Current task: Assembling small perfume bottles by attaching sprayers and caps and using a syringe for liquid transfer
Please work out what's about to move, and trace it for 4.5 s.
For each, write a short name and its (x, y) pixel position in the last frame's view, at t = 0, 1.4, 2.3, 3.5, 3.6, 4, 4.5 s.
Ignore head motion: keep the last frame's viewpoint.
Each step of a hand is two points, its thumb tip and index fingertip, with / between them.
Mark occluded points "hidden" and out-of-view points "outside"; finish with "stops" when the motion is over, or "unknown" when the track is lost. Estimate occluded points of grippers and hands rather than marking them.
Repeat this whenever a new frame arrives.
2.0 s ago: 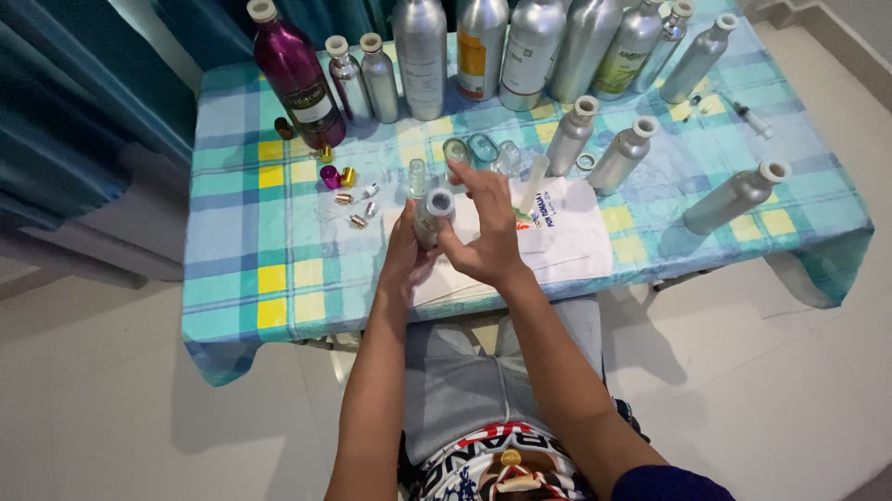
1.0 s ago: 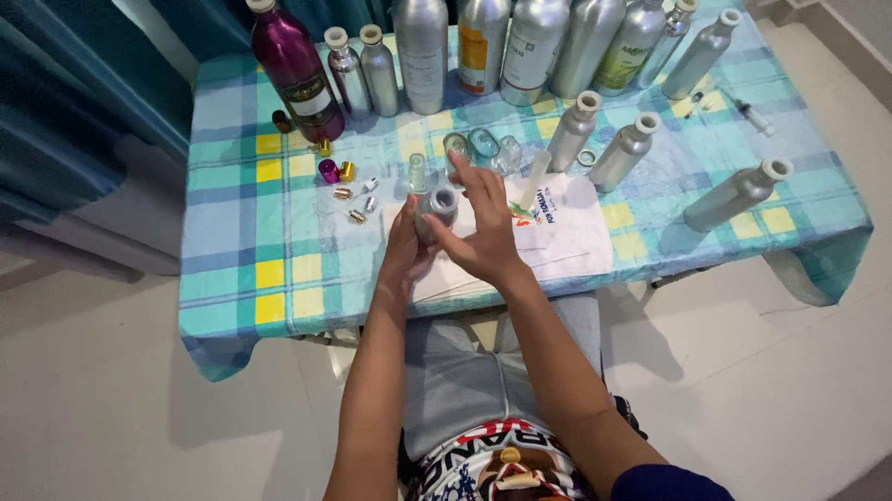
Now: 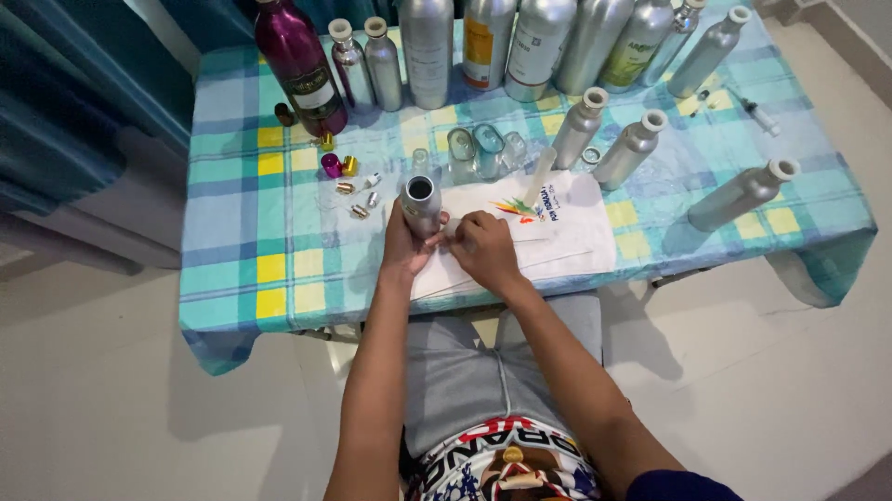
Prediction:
small aluminium bottle: (421, 209) (431, 217) stops
clear syringe with long needle: (532, 238) (490, 161) (454, 206) (453, 188) (454, 189) (482, 201) (592, 112)
left hand: (411, 188)/(431, 197) (418, 190)/(431, 200) (419, 191)/(430, 198) (419, 193)/(432, 210) stops
right hand: (453, 239)/(459, 236) (482, 167)/(500, 132) (465, 215)/(460, 207) (455, 191)/(473, 181) (456, 192)/(473, 182) (480, 209)/(478, 204) (627, 86)/(597, 80)

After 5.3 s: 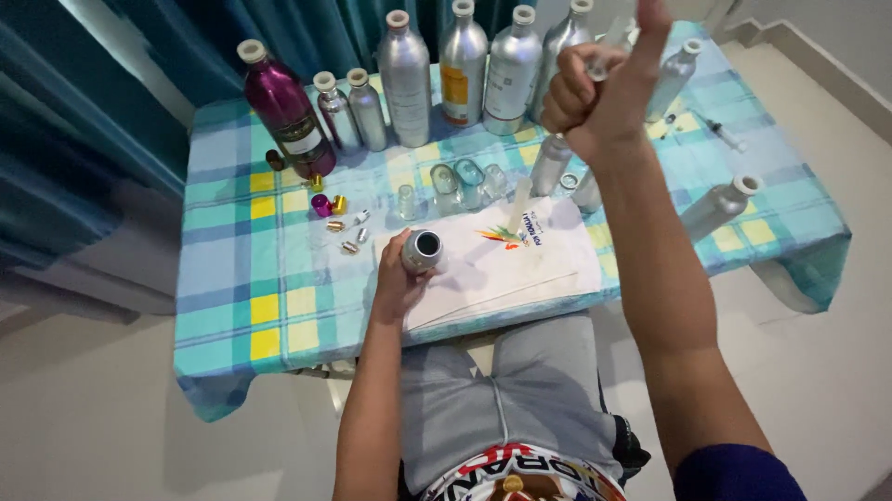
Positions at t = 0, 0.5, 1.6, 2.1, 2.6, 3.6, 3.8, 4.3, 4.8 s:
white plastic bottle cap: (435, 266) (435, 266) (435, 266) (440, 268) (443, 270) (414, 236) (413, 236) (431, 240) (424, 234)
clear syringe with long needle: (583, 86) (546, 139) hidden (504, 265) stops
right hand: (649, 10)/(592, 94) (569, 78)/(551, 146) (450, 229)/(452, 224) (436, 268)/(436, 248) (439, 282)/(447, 260) (408, 249)/(421, 222) (406, 252)/(415, 238) (416, 250)/(418, 216) (424, 245)/(429, 199)

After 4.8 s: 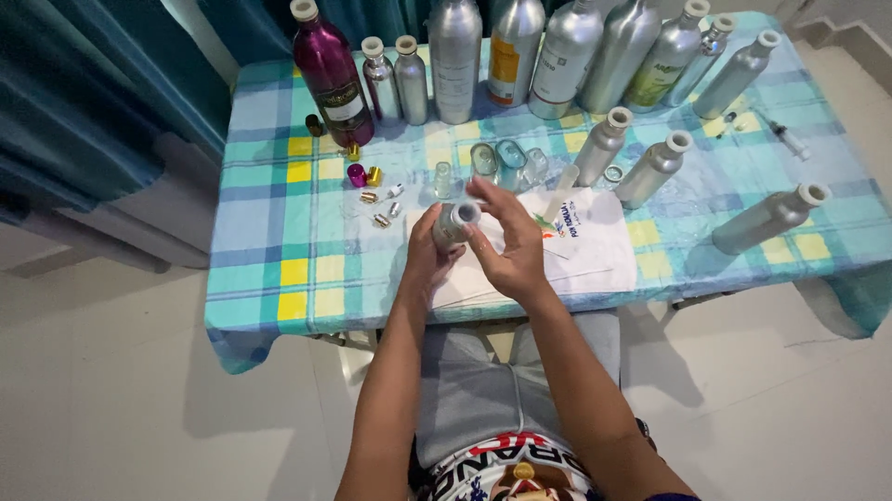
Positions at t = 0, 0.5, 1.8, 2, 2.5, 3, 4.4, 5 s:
right hand: (464, 225)/(475, 177) (457, 228)/(472, 183) (453, 229)/(468, 199) (454, 234)/(473, 194) (452, 236)/(475, 198) (453, 237)/(473, 200) (464, 232)/(471, 206) (457, 235)/(467, 206)

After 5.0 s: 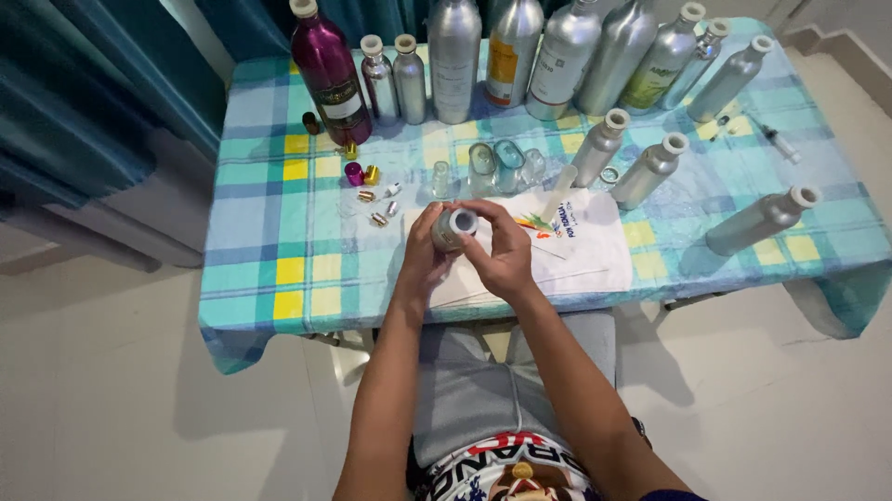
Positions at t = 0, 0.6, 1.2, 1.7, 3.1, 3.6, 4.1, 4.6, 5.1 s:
small aluminium bottle: (449, 231) (450, 233) (452, 232) (450, 231) (663, 240) (686, 214) (680, 217) stops
white plastic bottle cap: (464, 221) (467, 225) (467, 227) (466, 224) (710, 208) (729, 188) (708, 190) stops
small aluminium bottle: (755, 223) (755, 223) (755, 223) (755, 223) (755, 223) (755, 223) (755, 223) (743, 223) (737, 266)
white plastic bottle cap: (803, 196) (803, 196) (803, 196) (803, 196) (803, 196) (803, 196) (803, 196) (798, 198) (819, 248)
left hand: (440, 204)/(451, 211) (441, 203)/(452, 209) (441, 207)/(451, 211) (440, 205)/(453, 209) (407, 200)/(449, 205) stops
right hand: (455, 234)/(466, 205) (456, 236)/(466, 208) (448, 239)/(467, 212) (451, 234)/(465, 204) (683, 210)/(716, 195) (708, 186)/(738, 179) (682, 194)/(718, 181) (765, 204)/(808, 178) (795, 239)/(824, 231)

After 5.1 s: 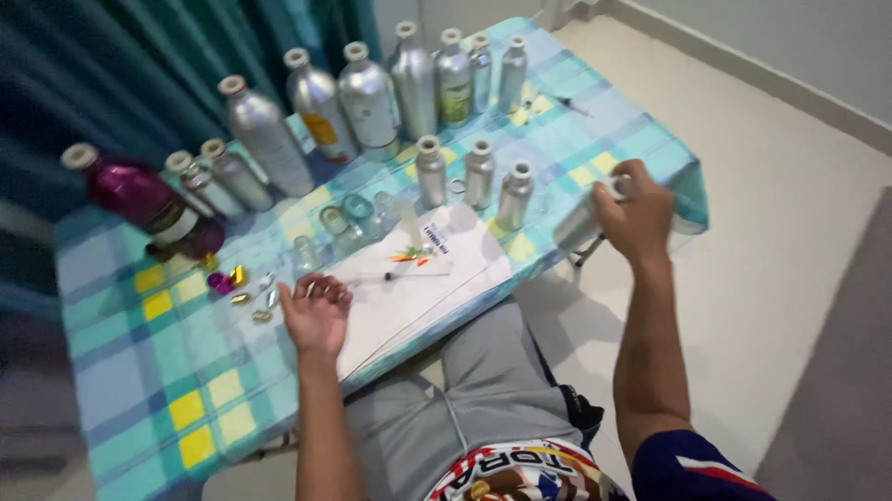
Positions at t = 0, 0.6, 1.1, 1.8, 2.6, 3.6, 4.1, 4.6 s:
small aluminium bottle: (585, 220) (357, 298) (324, 293) (331, 306) (334, 297) stops
white plastic bottle cap: (622, 185) (357, 273) (306, 266) (311, 296) (308, 285) (309, 283) (309, 281) (320, 262)
left hand: (280, 285)/(316, 277) (281, 290)/(324, 277) (298, 275)/(319, 281) (306, 280)/(324, 290) stops
right hand: (598, 187)/(613, 173) (332, 290)/(335, 270) (276, 281)/(307, 260) (301, 320)/(296, 291) (304, 308)/(288, 259) (300, 294)/(299, 246) (304, 290)/(294, 241) (311, 279)/(318, 231)

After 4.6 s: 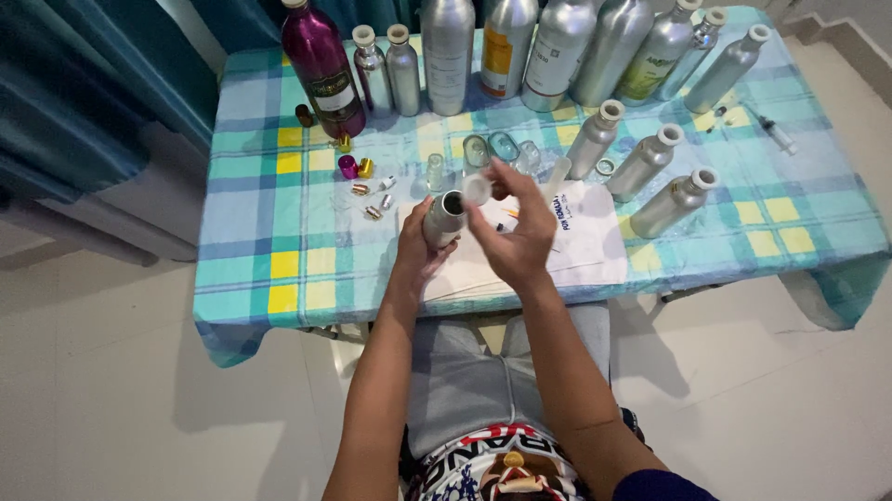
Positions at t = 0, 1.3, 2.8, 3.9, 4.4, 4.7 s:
clear syringe with long needle: (556, 250) (556, 250) (460, 205) (465, 207) (469, 198) (471, 193)
white plastic bottle cap: (477, 188) (466, 237) stops
right hand: (464, 201)/(496, 157) (484, 224)/(474, 204) (457, 198)/(450, 183) (470, 210)/(470, 208) (475, 205)/(494, 199) (474, 202)/(503, 189)

